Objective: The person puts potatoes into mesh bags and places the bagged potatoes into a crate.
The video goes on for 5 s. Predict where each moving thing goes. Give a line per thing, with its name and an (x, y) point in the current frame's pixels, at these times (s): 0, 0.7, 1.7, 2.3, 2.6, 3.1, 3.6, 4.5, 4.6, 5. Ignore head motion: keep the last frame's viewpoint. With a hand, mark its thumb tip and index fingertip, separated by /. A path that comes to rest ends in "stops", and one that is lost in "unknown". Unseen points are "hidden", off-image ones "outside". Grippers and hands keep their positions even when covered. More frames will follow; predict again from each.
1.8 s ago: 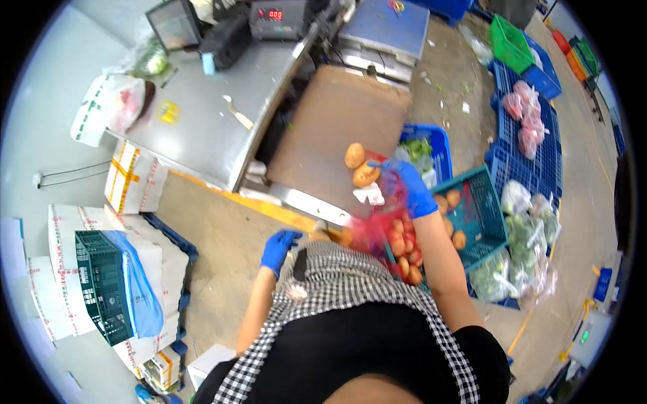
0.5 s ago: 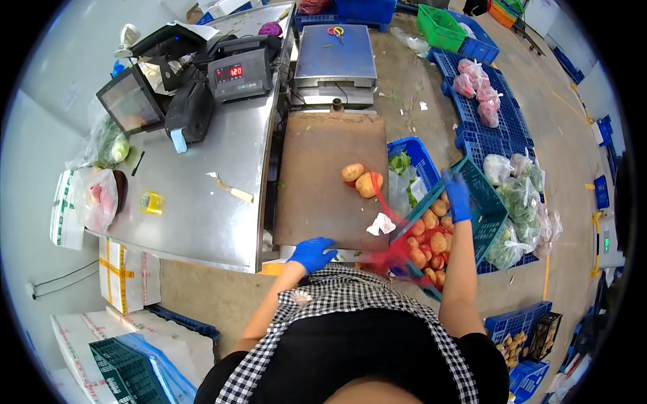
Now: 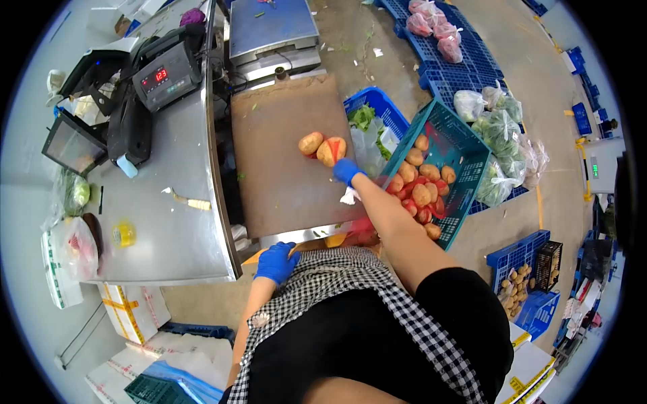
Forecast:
red mesh bag of potatoes: (323, 147) (331, 228) (332, 210) (370, 214) (405, 228) (423, 259) (438, 206) (447, 161) stops
left hand: (297, 254)/(293, 244) (347, 236)/(337, 224) (326, 210)/(334, 213) (394, 239)/(402, 242) (408, 236)/(407, 245) (473, 258)/(472, 250) unknown
right hand: (334, 173)/(338, 170) (357, 180)/(356, 187) (364, 234)/(363, 224) (375, 235)/(378, 222) (410, 252)/(411, 252) (439, 269)/(442, 265) unknown

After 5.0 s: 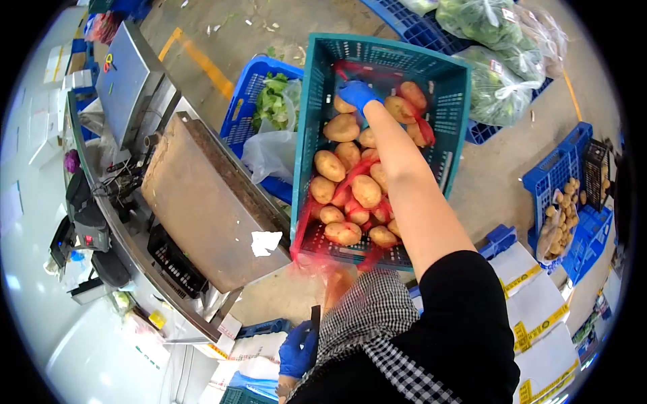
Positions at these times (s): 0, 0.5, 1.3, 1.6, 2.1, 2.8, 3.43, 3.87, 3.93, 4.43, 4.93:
red mesh bag of potatoes: (343, 116) (352, 129) (218, 399) (199, 389) (192, 354) (209, 271) (214, 266) (207, 304) (213, 311) (248, 320) (223, 319)
left hand: (314, 335)/(310, 326) (319, 338)/(316, 329) (193, 372)/(219, 386) (182, 373)/(194, 371) (177, 343)/(188, 333) (206, 323)/(210, 314) (201, 324)/(207, 318) (237, 309)/(237, 301) (229, 319)/(230, 312) (237, 346)/(236, 339) (196, 347)/(212, 348)
right hand: (342, 91)/(342, 90) (351, 116)/(348, 120) outside outside (131, 368)/(138, 372) (190, 251)/(192, 256) (242, 271)/(233, 255) (193, 355)/(194, 352) (193, 353)/(198, 354) (226, 325)/(231, 320) (251, 353)/(251, 349)

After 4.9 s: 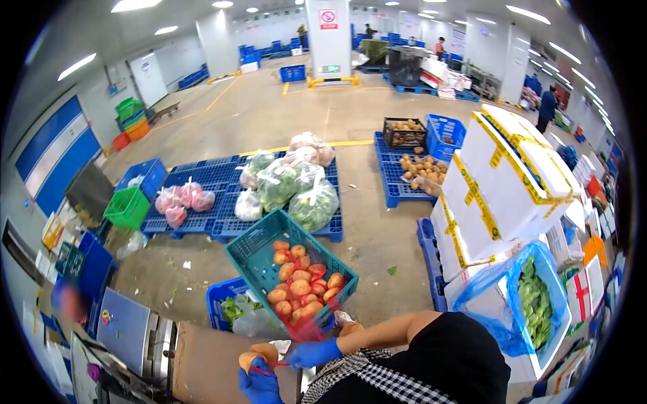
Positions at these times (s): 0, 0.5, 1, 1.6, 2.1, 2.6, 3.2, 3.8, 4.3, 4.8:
red mesh bag of potatoes: (259, 357) (286, 348) (319, 299) (268, 267) (267, 255) stops
red mesh bag of potatoes: hidden hidden hidden hidden (304, 262) (303, 263) (307, 280) (264, 281) (232, 374) (241, 377)
left hand: (243, 370)/(255, 361) (297, 340)/(306, 338) (291, 296)/(296, 298) (277, 318)/(279, 319) (291, 317)/(291, 315) (304, 330)/(298, 328) (276, 360)/(270, 358) (280, 357)/(277, 356) (279, 402)/(275, 402) outside
right hand: (296, 366)/(295, 365) (298, 346)/(301, 342) (306, 317)/(306, 314) (261, 259)/(266, 264) (276, 237)/(275, 237) (298, 264)/(298, 264) (309, 275)/(314, 270) (261, 270)/(272, 276) (218, 359)/(225, 366) (253, 355)/(245, 351)

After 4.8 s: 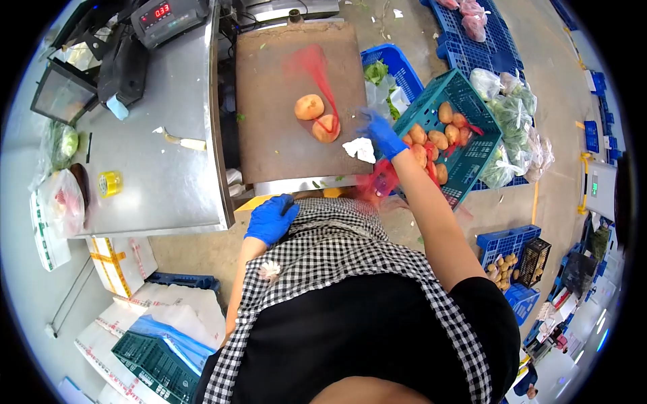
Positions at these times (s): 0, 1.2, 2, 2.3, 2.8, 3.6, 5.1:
red mesh bag of potatoes: (317, 117) (317, 116) (336, 142) (318, 164) (326, 177) (354, 150) (331, 154)
left hand: (297, 208)/(290, 200) (292, 218)/(283, 208) (317, 156)/(299, 133) (327, 141)/(334, 127) (323, 118)/(339, 120) (348, 183)/(362, 175) (329, 159)/(330, 166)
right hand: (357, 130)/(356, 116) (312, 143)/(304, 123) (322, 89)/(317, 102) (329, 96)/(314, 106) (321, 149)/(286, 127) (344, 187)/(333, 194) (357, 160)/(356, 166)

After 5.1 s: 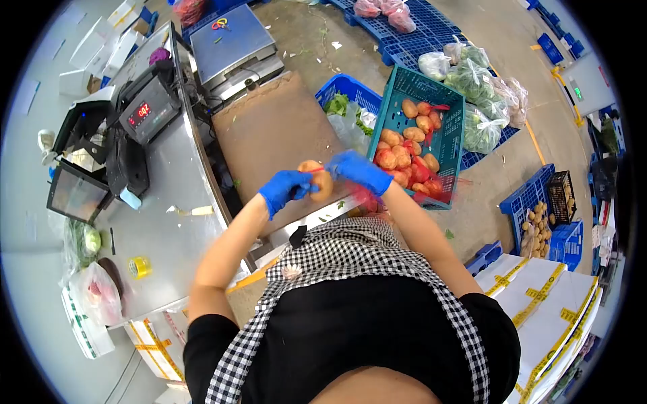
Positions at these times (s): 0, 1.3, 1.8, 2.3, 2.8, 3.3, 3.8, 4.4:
red mesh bag of potatoes: (315, 180) (386, 162) (417, 128) (424, 121) stops
red mesh bag of potatoes: hidden hidden hidden (427, 152) (416, 147) (431, 128) (414, 136) (406, 172)
left hand: (306, 177)/(310, 183) (404, 119)/(409, 135) (422, 132)/(420, 129) (422, 153)/(420, 156) (411, 167)/(408, 165) (373, 174)/(368, 169) (319, 185)/(319, 182) (416, 169)/(420, 160)
right hand: (328, 168)/(331, 175) (399, 165)/(397, 159) (434, 110)/(436, 116) (428, 121)/(430, 124) (413, 144)/(412, 146) (430, 142)/(431, 143) (437, 136)/(436, 140) (424, 153)/(422, 160)

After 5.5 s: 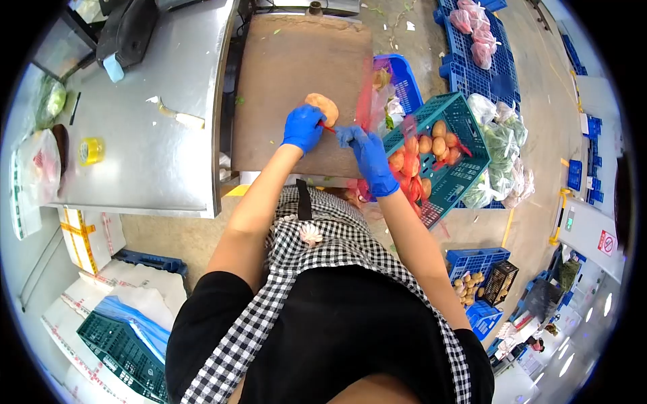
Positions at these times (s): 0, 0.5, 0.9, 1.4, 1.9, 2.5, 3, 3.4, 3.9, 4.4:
red mesh bag of potatoes: (317, 113) (304, 116) (304, 116) (317, 119) (357, 172) (384, 177) (435, 182) (467, 205) (502, 225) (479, 199)
left hand: (322, 126)/(323, 121) (310, 165)/(313, 158) (302, 169)/(311, 150) (337, 125)/(338, 121) (344, 154)/(337, 155) (355, 146)/(361, 152) (410, 174)/(416, 179) (453, 189)/(446, 195) (502, 199)/(497, 208) (485, 212)/(488, 198)
right hand: (355, 130)/(346, 138) (430, 169)/(420, 164) (288, 131)/(283, 136) (320, 139)/(313, 146) (350, 119)/(341, 123) (376, 185)/(369, 183) (410, 190)/(411, 184) (445, 201)/(445, 201) (463, 213)/(463, 206) (475, 185)/(471, 183)

